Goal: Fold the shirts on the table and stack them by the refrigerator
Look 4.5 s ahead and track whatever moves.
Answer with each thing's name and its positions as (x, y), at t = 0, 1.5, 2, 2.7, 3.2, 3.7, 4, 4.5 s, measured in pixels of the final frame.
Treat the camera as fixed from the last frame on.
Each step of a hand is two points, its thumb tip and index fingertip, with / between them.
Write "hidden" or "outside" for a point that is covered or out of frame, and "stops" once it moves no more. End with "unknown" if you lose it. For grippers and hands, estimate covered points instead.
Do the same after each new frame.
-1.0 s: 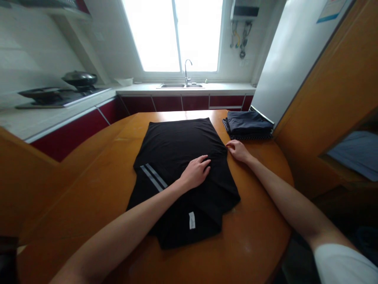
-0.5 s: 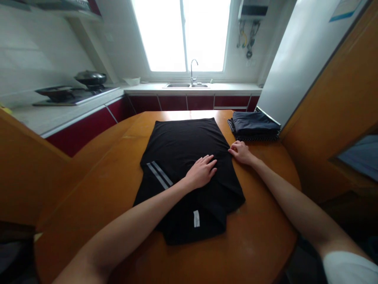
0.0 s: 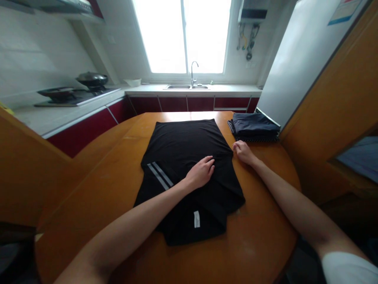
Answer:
right hand: (234, 146)/(232, 151) (233, 144)/(229, 140) (217, 141)/(214, 139) (214, 125)/(215, 123) (206, 125)/(208, 122) (203, 124)/(205, 121) (204, 130)/(206, 127) (219, 151)/(217, 144)

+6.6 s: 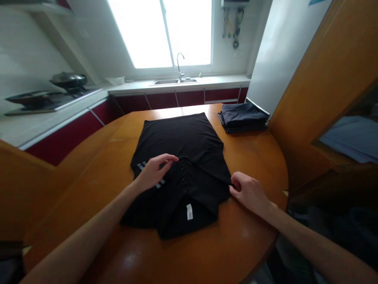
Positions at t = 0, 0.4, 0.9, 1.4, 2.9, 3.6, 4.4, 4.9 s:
left hand: (174, 161)/(178, 161) (168, 162)/(171, 163) (164, 162)/(168, 162) (165, 163)/(169, 163) (150, 160)/(151, 160) (130, 154)/(133, 158) (135, 158)/(136, 160) (141, 157)/(138, 159)
right hand: (234, 186)/(236, 187) (241, 187)/(239, 190) (233, 197)/(225, 179) (213, 159)/(206, 150) (203, 163)/(204, 158) (235, 184)/(236, 187) (239, 190)/(241, 191) (245, 181)/(245, 185)

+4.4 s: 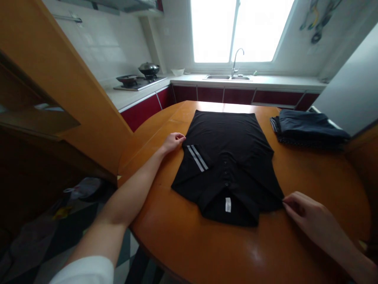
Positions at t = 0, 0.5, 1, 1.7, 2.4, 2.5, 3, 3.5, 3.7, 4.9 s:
left hand: (186, 138)/(185, 139) (191, 138)/(186, 139) (189, 139)/(186, 140) (192, 144)/(187, 146) (194, 145)/(190, 146) (194, 145)/(191, 146) (193, 144)/(192, 144) (209, 163)/(214, 151) (211, 163)/(216, 150) (187, 160)/(195, 150)
right hand: (284, 205)/(286, 207) (297, 199)/(295, 203) (283, 199)/(285, 204) (283, 202)/(285, 206) (218, 168)/(215, 165) (213, 165)/(211, 164) (217, 163)/(215, 165) (262, 146)/(258, 147) (271, 146)/(268, 147) (260, 153)/(257, 155)

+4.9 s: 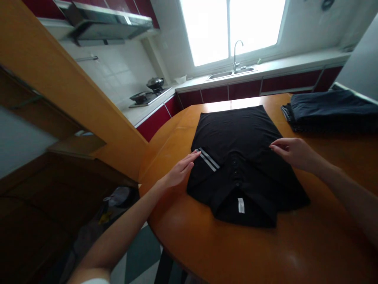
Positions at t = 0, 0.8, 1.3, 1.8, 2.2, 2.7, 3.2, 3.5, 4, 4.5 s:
left hand: (195, 164)/(202, 153) (211, 156)/(209, 146) (203, 148)/(202, 141) (220, 165)/(219, 152) (214, 158)/(210, 147) (219, 225)/(222, 203) (218, 209)/(224, 203) (220, 189)/(219, 191) (220, 185)/(216, 185) (220, 181)/(216, 181)
right hand: (271, 148)/(269, 150) (282, 145)/(271, 141) (280, 140)/(271, 136) (257, 153)/(255, 142) (251, 161)/(252, 147) (265, 208)/(262, 197) (271, 219)/(268, 215) (261, 192)/(263, 199) (259, 183)/(259, 187) (259, 196)/(257, 188)

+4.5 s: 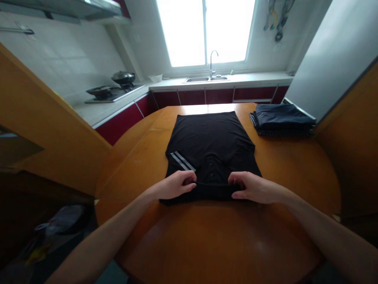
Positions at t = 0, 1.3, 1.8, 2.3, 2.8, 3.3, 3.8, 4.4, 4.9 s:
left hand: (197, 186)/(193, 186) (207, 195)/(218, 178) (213, 212)/(218, 181) (203, 217)/(205, 186) (209, 211)/(214, 183) (190, 221)/(197, 194) (168, 220)/(175, 194) (176, 206)/(189, 192) (196, 197)/(208, 187)
right hand: (233, 196)/(232, 189) (230, 177)/(226, 171) (215, 205)/(214, 176) (225, 201)/(229, 173) (223, 202)/(218, 179) (239, 202)/(233, 179) (256, 203)/(248, 179) (249, 198)/(235, 185) (239, 195)/(227, 183)

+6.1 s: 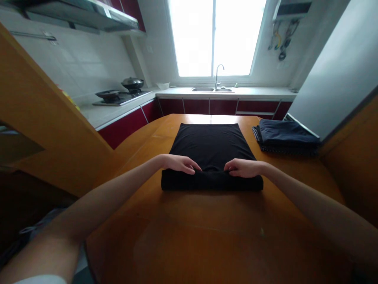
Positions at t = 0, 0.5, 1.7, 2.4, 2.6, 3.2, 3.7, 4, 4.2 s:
black polo shirt with gray sleeve stripes: (211, 156) (212, 156) (211, 149) (210, 146) (210, 144) (209, 154) (214, 190) stops
left hand: (194, 176)/(202, 172) (182, 169)/(182, 173) (183, 144)/(181, 146) (187, 143)/(188, 136) (184, 168)/(191, 155) (162, 178)/(178, 173) (149, 241)/(169, 228) (179, 173)/(178, 174) (181, 169)/(176, 174)
right hand: (229, 176)/(225, 175) (235, 172)/(238, 177) (234, 146)/(238, 150) (228, 144)/(225, 137) (234, 167)/(228, 154) (260, 178)/(244, 170) (288, 230)/(268, 217) (247, 174)/(243, 174) (243, 169)/(243, 172)

